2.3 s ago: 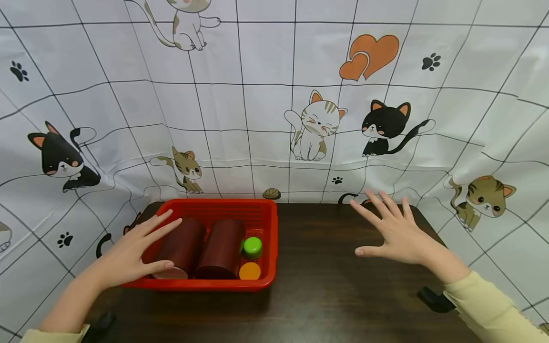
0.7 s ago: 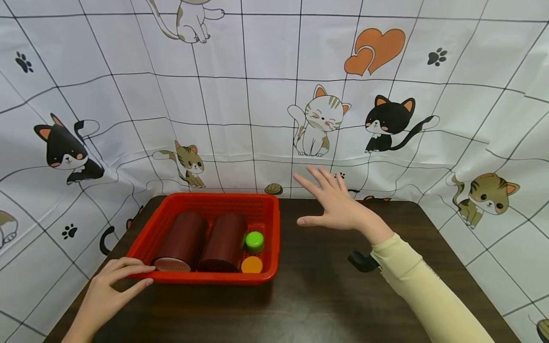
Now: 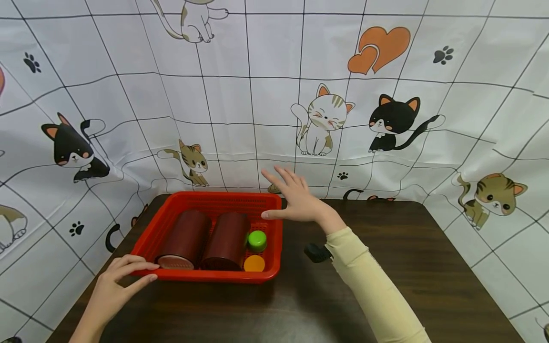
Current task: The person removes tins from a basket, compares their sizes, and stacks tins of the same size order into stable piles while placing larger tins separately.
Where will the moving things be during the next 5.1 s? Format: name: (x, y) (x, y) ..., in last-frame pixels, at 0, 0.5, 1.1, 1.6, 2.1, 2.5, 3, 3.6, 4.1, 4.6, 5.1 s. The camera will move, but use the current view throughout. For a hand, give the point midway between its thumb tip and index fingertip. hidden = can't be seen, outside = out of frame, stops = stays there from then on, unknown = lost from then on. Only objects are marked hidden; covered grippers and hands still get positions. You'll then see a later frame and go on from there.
right hand: (261, 191) (247, 189) (242, 198) (240, 211) (245, 222) (245, 229) (247, 232) (246, 235) (246, 236) (248, 239) (250, 240)

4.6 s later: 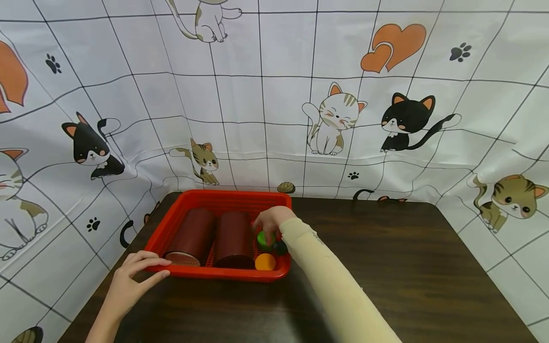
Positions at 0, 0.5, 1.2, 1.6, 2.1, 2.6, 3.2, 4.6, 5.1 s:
small green tin: (266, 241) (265, 241) (260, 240) (259, 239) (259, 240) (260, 239) (259, 239) (252, 221) (257, 214)
right hand: (258, 238) (260, 238) (257, 237) (256, 240) (255, 240) (256, 240) (254, 240) (248, 219) (253, 213)

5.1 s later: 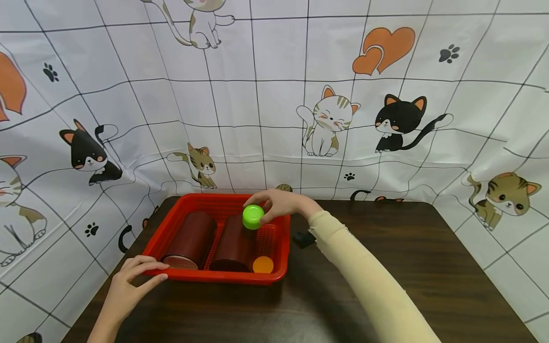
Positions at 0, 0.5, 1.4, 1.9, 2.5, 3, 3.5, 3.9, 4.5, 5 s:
small green tin: (253, 216) (260, 213) (282, 204) (294, 200) (305, 200) (311, 201) (313, 205) (315, 204) (319, 203) (315, 206)
right hand: (250, 215) (256, 212) (278, 203) (290, 198) (302, 199) (307, 200) (309, 204) stops

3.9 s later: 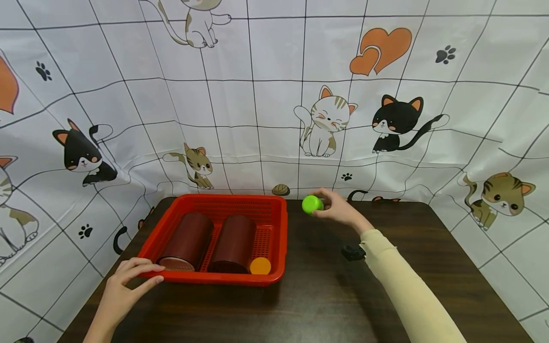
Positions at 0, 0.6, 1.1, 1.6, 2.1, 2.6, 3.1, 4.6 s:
small green tin: (312, 205) (316, 203) (313, 207) (314, 209) (315, 209) (314, 209) (314, 211) (315, 223)
right hand: (307, 205) (307, 203) (306, 207) (306, 208) (306, 209) (306, 208) (307, 210) (309, 222)

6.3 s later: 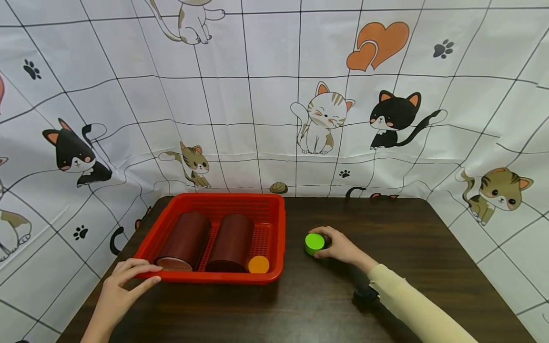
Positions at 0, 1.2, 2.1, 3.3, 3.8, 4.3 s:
right hand: (308, 244) (311, 240) (285, 200) (243, 235) (244, 242) (242, 247)

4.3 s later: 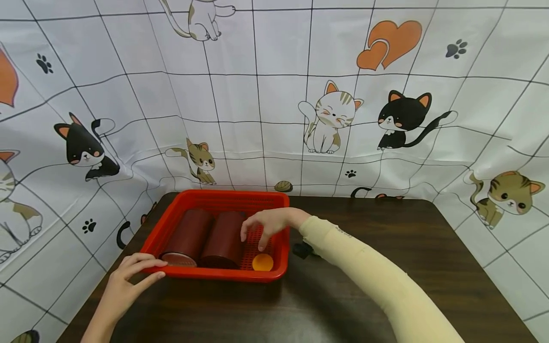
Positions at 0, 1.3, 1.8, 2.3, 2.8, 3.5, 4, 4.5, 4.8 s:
small orange tin: (262, 263) (262, 263) (259, 264) (258, 264) (253, 262) (251, 253) (248, 246) (248, 239) (251, 233)
right hand: (248, 244) (254, 262) (256, 266) (256, 265) (253, 265) (251, 255) (246, 248) (244, 239) (248, 235)

